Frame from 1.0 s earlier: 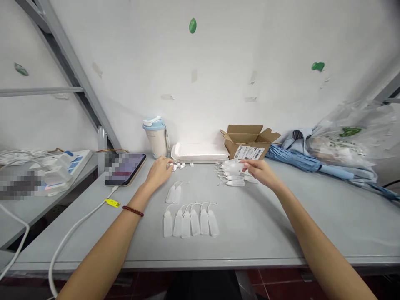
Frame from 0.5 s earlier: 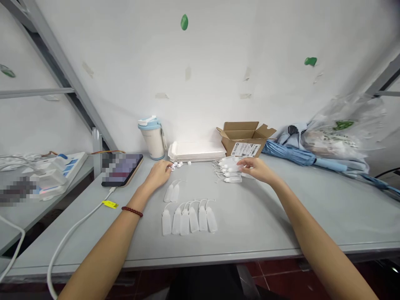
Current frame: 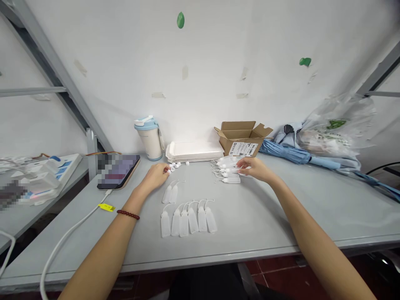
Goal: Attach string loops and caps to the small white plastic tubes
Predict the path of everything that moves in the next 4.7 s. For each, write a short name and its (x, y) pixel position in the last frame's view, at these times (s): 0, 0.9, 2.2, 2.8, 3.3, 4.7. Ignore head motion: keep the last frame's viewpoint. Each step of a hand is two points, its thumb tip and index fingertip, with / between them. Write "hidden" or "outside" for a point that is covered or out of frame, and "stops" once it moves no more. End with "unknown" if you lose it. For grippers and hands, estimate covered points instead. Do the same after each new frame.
small white plastic tube: (173, 194) (177, 196) (201, 177) (202, 179) (206, 176) (206, 177)
small white cap: (169, 171) hidden (195, 171) (197, 175) stops
left hand: (168, 173)/(171, 171) (164, 167)/(162, 170) (198, 172)/(197, 170) (200, 176)/(199, 175) (202, 176)/(199, 177) (204, 175)/(200, 183)
right hand: (239, 171)/(238, 169) (183, 189)/(172, 196) (203, 182)/(198, 183) (206, 185)/(207, 186) (205, 176)/(208, 175) (207, 170)/(209, 171)

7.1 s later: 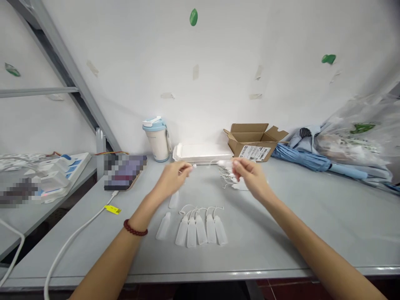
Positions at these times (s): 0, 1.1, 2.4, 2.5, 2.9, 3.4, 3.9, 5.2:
small white plastic tube: (229, 166) (252, 162) hidden hidden hidden hidden hidden hidden
small white plastic tube: (174, 201) (174, 201) (178, 194) (187, 182) (204, 177) (202, 178) (209, 177) (210, 178)
small white cap: hidden (167, 173) (177, 168) (178, 168) (194, 173) (198, 173) (202, 173) (205, 177)
left hand: (191, 170)/(193, 173) (166, 175)/(170, 175) (182, 165)/(179, 164) (182, 164)/(180, 163) (197, 173)/(195, 171) (200, 173)/(200, 171) (204, 175)/(202, 171) (207, 174)/(205, 187)
right hand: (234, 161)/(230, 165) (253, 160)/(250, 157) (177, 196)/(179, 199) (187, 190)/(187, 192) (208, 186)/(202, 188) (208, 182)/(205, 187) (212, 174)/(215, 176) (213, 173)/(215, 176)

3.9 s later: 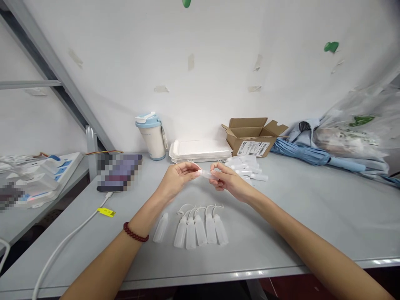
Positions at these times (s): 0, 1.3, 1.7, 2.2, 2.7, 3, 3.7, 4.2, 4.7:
small white plastic tube: (208, 175) (209, 177) (207, 174) (207, 174) (245, 156) (255, 160) hidden hidden hidden
small white plastic tube: (221, 230) (221, 230) (221, 230) (221, 230) (221, 230) (221, 230) (221, 230) (221, 232) (227, 223)
small white cap: (200, 172) (204, 176) (200, 173) (221, 163) (237, 155) (247, 158) hidden hidden hidden
small white cap: hidden hidden hidden hidden hidden hidden (174, 167) (175, 172) (178, 179)
left hand: (202, 173)/(200, 169) (206, 173)/(204, 186) (206, 175)/(203, 181) (207, 174)/(202, 183) (189, 166)/(189, 168) (179, 167)/(180, 170) (172, 168)/(175, 167) (174, 174)/(179, 173) (177, 183)/(180, 181)
right hand: (211, 172)/(214, 174) (212, 171)/(214, 174) (213, 173)/(210, 175) (212, 173)/(211, 178) (248, 154)/(244, 156) (257, 160)/(255, 159) (258, 153)/(257, 152) (223, 220)/(227, 222) (225, 219)/(242, 224)

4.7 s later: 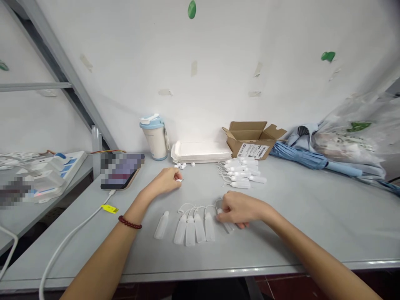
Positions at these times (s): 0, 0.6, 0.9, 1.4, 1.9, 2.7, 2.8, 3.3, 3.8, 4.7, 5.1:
small white plastic tube: (226, 223) (211, 188) (210, 187) (212, 186) (210, 181) (210, 183) (209, 183) (213, 181) (213, 182) (213, 183) (209, 180)
small white cap: (179, 179) (204, 178) (207, 180) (206, 178) (204, 174) (204, 180) (203, 181) (207, 180) (208, 181) hidden hidden
left hand: (178, 183)/(180, 181) (207, 181)/(208, 176) (209, 182)/(209, 178) (207, 179)/(206, 175) (206, 177)/(206, 173) (208, 178)/(203, 189) (209, 178)/(203, 190) (211, 178)/(206, 188) (211, 178)/(208, 185) (211, 181)/(207, 190) (206, 175)/(204, 188)
right hand: (223, 218)/(239, 224) (207, 191)/(211, 196) (207, 191)/(210, 195) (211, 184)/(210, 192) (212, 184)/(209, 188) (214, 183)/(209, 181) (214, 183)/(209, 182) (217, 177)/(219, 180) (217, 176)/(219, 180) (217, 175)/(218, 181) (213, 185)/(210, 179)

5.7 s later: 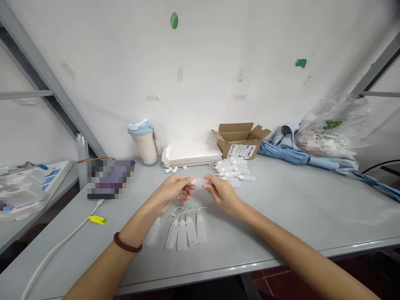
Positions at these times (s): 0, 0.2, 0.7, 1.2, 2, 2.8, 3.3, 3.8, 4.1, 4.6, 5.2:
small white plastic tube: (199, 182) (200, 183) (201, 184) (203, 180) (203, 182) (230, 156) (222, 164) hidden hidden hidden hidden
small white plastic tube: (152, 233) (152, 233) (152, 233) (152, 233) (152, 233) (152, 233) (152, 233) (152, 233) (152, 233) (154, 232) (191, 193)
white string loop: hidden hidden hidden hidden hidden (176, 210) (176, 210) (174, 212) (166, 204) (205, 183) (199, 182)
small white cap: hidden hidden hidden (195, 180) (196, 182) (223, 157) hidden hidden hidden hidden hidden
left hand: (196, 177)/(195, 190) (198, 182)/(195, 190) (198, 181)/(197, 193) (196, 176)/(195, 189) (200, 179)/(196, 190) (171, 174)/(175, 175) (171, 178)/(174, 175) (170, 183)/(173, 180) (158, 188)/(161, 192) (160, 230)/(149, 224) (197, 192)/(192, 197)
right hand: (205, 185)/(202, 184) (205, 185)/(203, 188) (206, 185)/(202, 186) (206, 182)/(203, 185) (208, 177)/(205, 183) (235, 156)/(229, 152) (223, 165)/(217, 163) (173, 218)/(171, 216) (171, 207)/(163, 210) (200, 184)/(196, 187) (199, 183)/(198, 184)

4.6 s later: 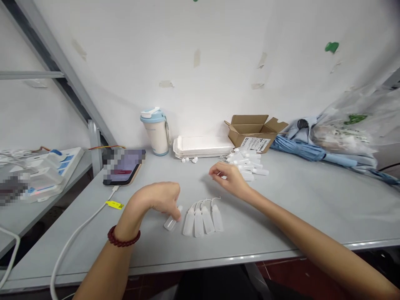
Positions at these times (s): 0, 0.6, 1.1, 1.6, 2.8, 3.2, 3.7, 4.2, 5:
small white plastic tube: (173, 219) (207, 183) (209, 171) (214, 171) (214, 177) (214, 177) (215, 176) (214, 175) (216, 172)
white string loop: (217, 174) (211, 174) (212, 168) (213, 169) hidden hidden hidden hidden hidden
small white cap: hidden hidden hidden hidden (202, 163) (209, 168) stops
left hand: (177, 217)/(167, 211) (214, 183)/(208, 187) (216, 172)/(214, 175) (217, 174)/(217, 176) (206, 164)/(199, 157) (219, 170)/(203, 146) (216, 171)/(213, 151) (213, 168)/(213, 160) (211, 165)/(208, 178)
right hand: (214, 175)/(211, 177) (215, 174)/(213, 175) (218, 168)/(215, 169) (216, 170)/(216, 168) (213, 172)/(217, 172) (213, 173)/(220, 171) (211, 175)/(220, 170) (212, 179)/(216, 173) (215, 172)/(214, 170)

